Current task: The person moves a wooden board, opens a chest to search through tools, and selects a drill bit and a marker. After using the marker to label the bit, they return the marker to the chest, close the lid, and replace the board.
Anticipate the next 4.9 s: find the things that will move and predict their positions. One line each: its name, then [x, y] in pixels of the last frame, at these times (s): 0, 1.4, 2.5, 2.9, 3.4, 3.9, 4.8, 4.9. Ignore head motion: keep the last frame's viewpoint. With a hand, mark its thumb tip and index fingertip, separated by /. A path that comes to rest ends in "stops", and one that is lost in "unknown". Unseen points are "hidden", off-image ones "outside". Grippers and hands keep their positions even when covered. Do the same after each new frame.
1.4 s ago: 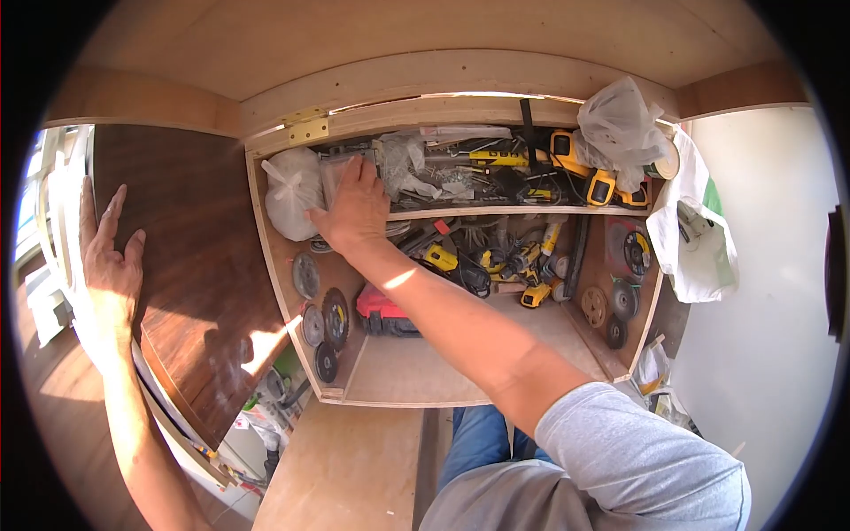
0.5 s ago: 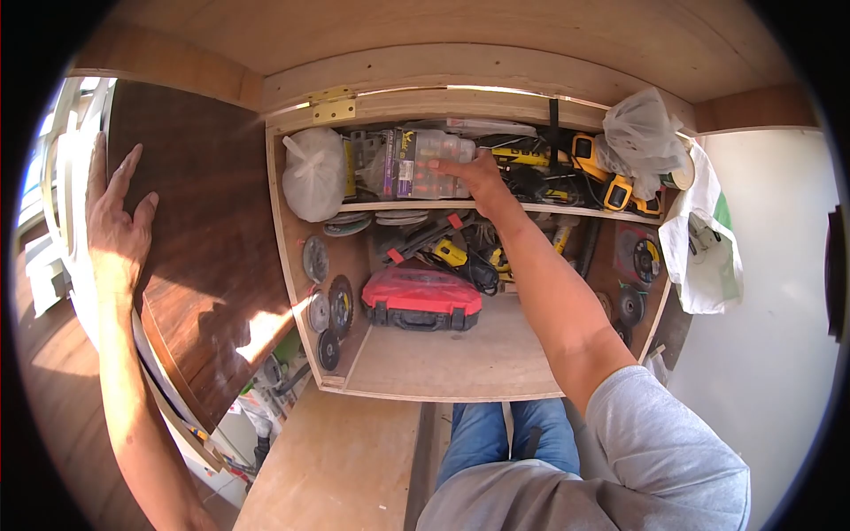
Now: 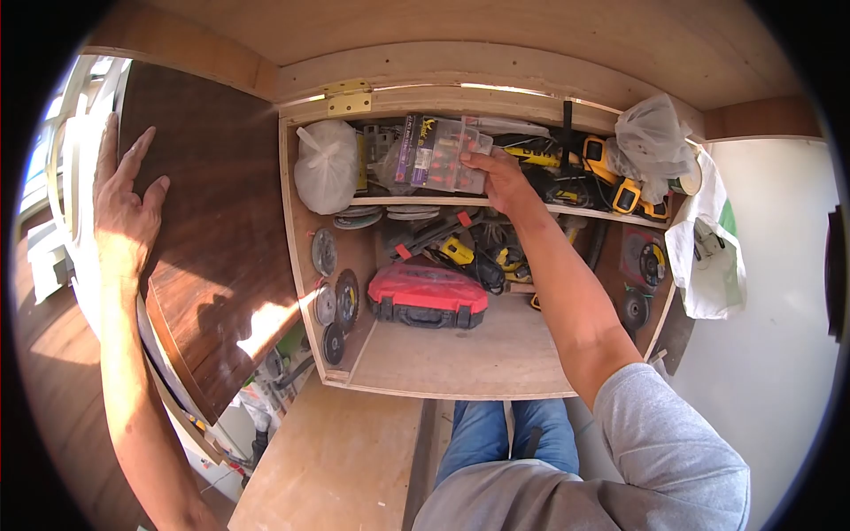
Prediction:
clear plastic bit box with purple label: [444, 154] [96, 360] [85, 340] stops
small clear bag of hardware: [389, 166] [389, 166] [408, 164] [492, 174] [497, 161] [519, 155] stops
small clear bag of screws: hidden hidden [436, 172] [436, 172] [436, 172] [416, 155] [426, 150] [425, 149]
right hand: [465, 155]/[466, 144] [87, 342]/[92, 312] [429, 172]/[421, 152] [515, 177]/[507, 166] [522, 168]/[517, 149] [441, 167]/[438, 161] [453, 176]/[455, 173] [456, 171]/[457, 169]

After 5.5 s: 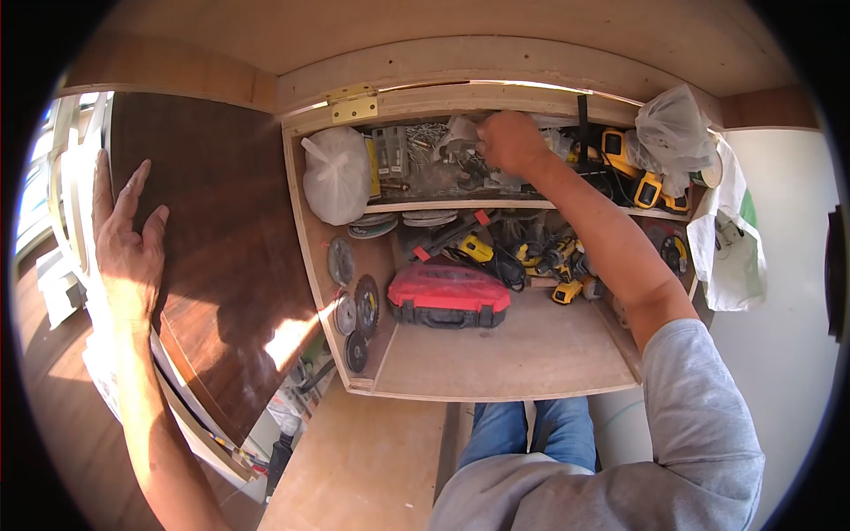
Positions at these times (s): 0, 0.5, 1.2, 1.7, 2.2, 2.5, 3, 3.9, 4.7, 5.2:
round knotted white plastic bag: [336, 175] [336, 175] [336, 175] [336, 175] [336, 175] [334, 176] [505, 166] [471, 175] stops
small clear bag of screws: [461, 137] [462, 134] [455, 163] [452, 161] [463, 164] stops
small clear router bit case: [396, 149] [396, 149] [396, 149] [396, 149] [396, 149] [396, 149] [396, 149] [391, 157] [418, 164] [391, 149]
right hand: [481, 149]/[490, 142] [470, 150]/[481, 145] [489, 186]/[471, 161] [447, 186]/[451, 160] [360, 165]/[369, 145] [347, 177]/[358, 154] [523, 167]/[523, 164] [377, 161]/[395, 153] [422, 158]/[410, 141] [376, 163]/[379, 155]

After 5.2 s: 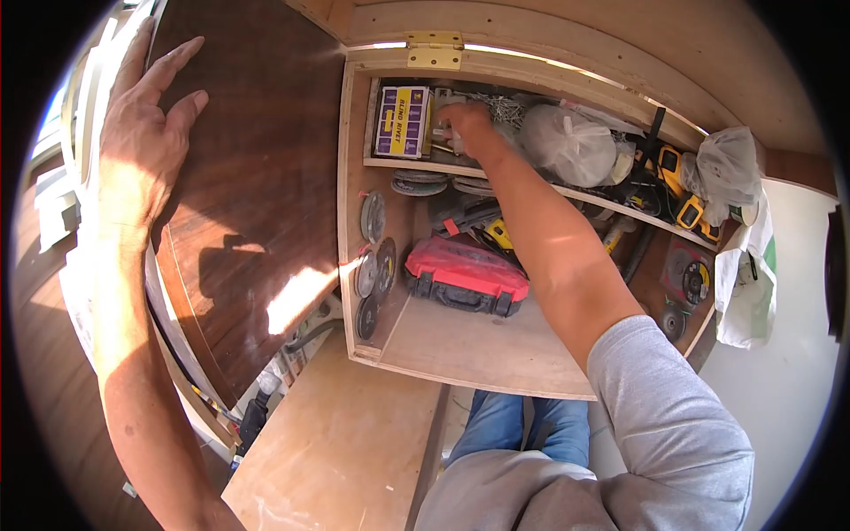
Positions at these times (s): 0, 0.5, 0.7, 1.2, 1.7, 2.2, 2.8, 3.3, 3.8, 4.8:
round knotted white plastic bag: [567, 145] [567, 145] [567, 145] [567, 145] [567, 145] [557, 143] [485, 125] stops
translucent bag of small boxes: [728, 166] [728, 166] [728, 166] [728, 166] [728, 166] [728, 166] [728, 166] [705, 188] [671, 236] [632, 266]
small clear router bit case: [452, 112] [477, 103] [549, 119] [558, 119] [475, 127] [475, 127] hidden hidden hidden hidden
small clear router bit case: [440, 109] [465, 104] [530, 114] [540, 116] [453, 119] [453, 119] hidden hidden hidden hidden
right hand: [433, 122]/[437, 115] [465, 117]/[476, 103] [524, 121]/[548, 103] [536, 123]/[556, 109] [494, 124]/[534, 94] [548, 142]/[570, 129] [671, 135]/[718, 121] [746, 196]/[747, 196] [690, 210]/[669, 215] [675, 220]/[648, 197]

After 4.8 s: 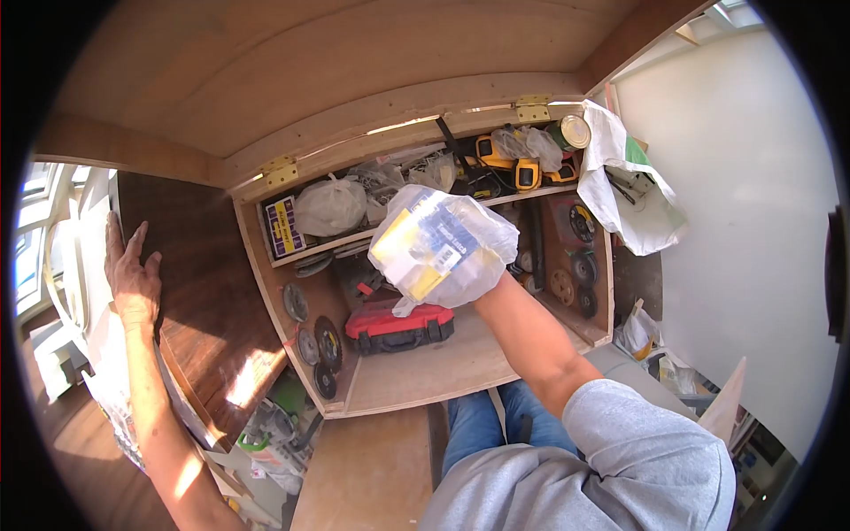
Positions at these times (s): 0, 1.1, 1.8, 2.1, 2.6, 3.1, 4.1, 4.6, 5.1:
translucent bag of small boxes: [441, 247] [381, 191] [381, 191] [381, 191] [381, 191] [381, 191] [381, 191] hidden hidden
yellow and black battery charger: [527, 174] [525, 171] [392, 179] stops
crumpled clear plastic bag: [529, 145] [529, 145] [529, 145] [463, 173] [467, 182] stops
slim drill bit tube with yellow label: hidden hidden hidden hidden hidden [573, 159] [592, 216] [706, 380] [710, 448]
right hand: [431, 199]/[401, 199] [513, 179]/[539, 171] [375, 214]/[387, 193] [472, 154]/[474, 151] [471, 147]/[477, 141] [607, 161]/[599, 157] [639, 205]/[623, 204] [759, 364]/[748, 362] [744, 418]/[734, 420]

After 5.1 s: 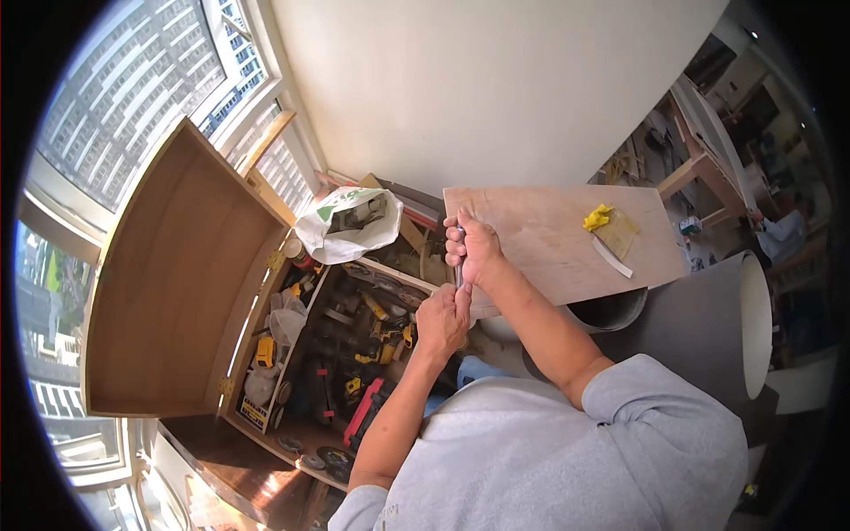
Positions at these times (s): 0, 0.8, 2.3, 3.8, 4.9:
slim drill bit tube with yellow label: [460, 259] [588, 260] [633, 384] [652, 295] [640, 288]
left hand: [466, 285]/[459, 303] [597, 280]/[580, 290] [614, 389]/[615, 370] [598, 289]/[603, 289] [604, 281]/[608, 279]
right hand: [464, 206]/[451, 223] [596, 217]/[586, 227] [647, 395]/[647, 396] [667, 303]/[670, 305] [619, 300]/[614, 297]

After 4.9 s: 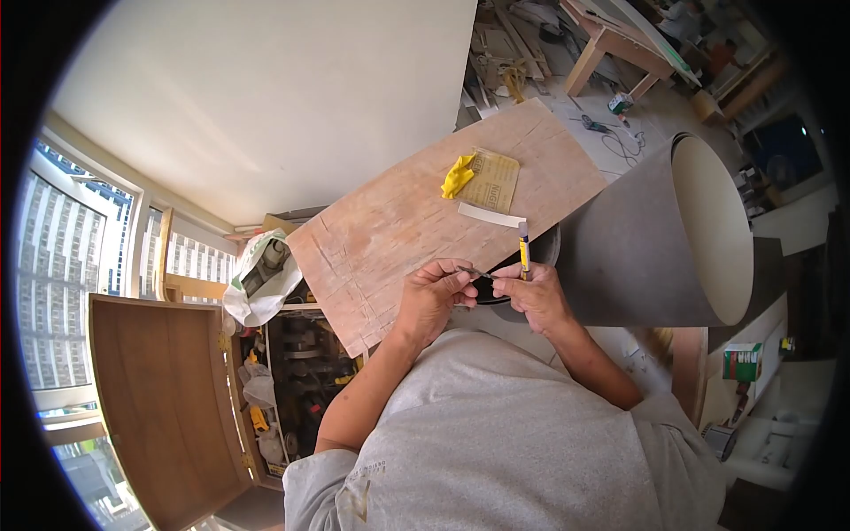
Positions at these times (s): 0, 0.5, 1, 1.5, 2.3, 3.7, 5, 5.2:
slim drill bit tube with yellow label: [525, 252] [524, 254] [509, 265] [498, 284] [501, 286] [506, 311] [508, 318] [516, 326]
dark metal drill bit: [478, 273] [479, 275] [470, 272] [456, 254] [477, 271] hidden hidden hidden
left hand: [463, 273]/[469, 267] [465, 274]/[471, 268] [458, 269]/[463, 268] [438, 251]/[443, 247] [464, 267]/[471, 258] [480, 298]/[484, 298] [489, 306]/[490, 307] [508, 318]/[507, 316]
right hand: [497, 281]/[495, 275] [496, 285]/[498, 276] [488, 288]/[490, 285] [485, 295]/[489, 299] [503, 294]/[502, 304] [511, 321]/[504, 310] [506, 330]/[496, 328] [518, 337]/[500, 323]

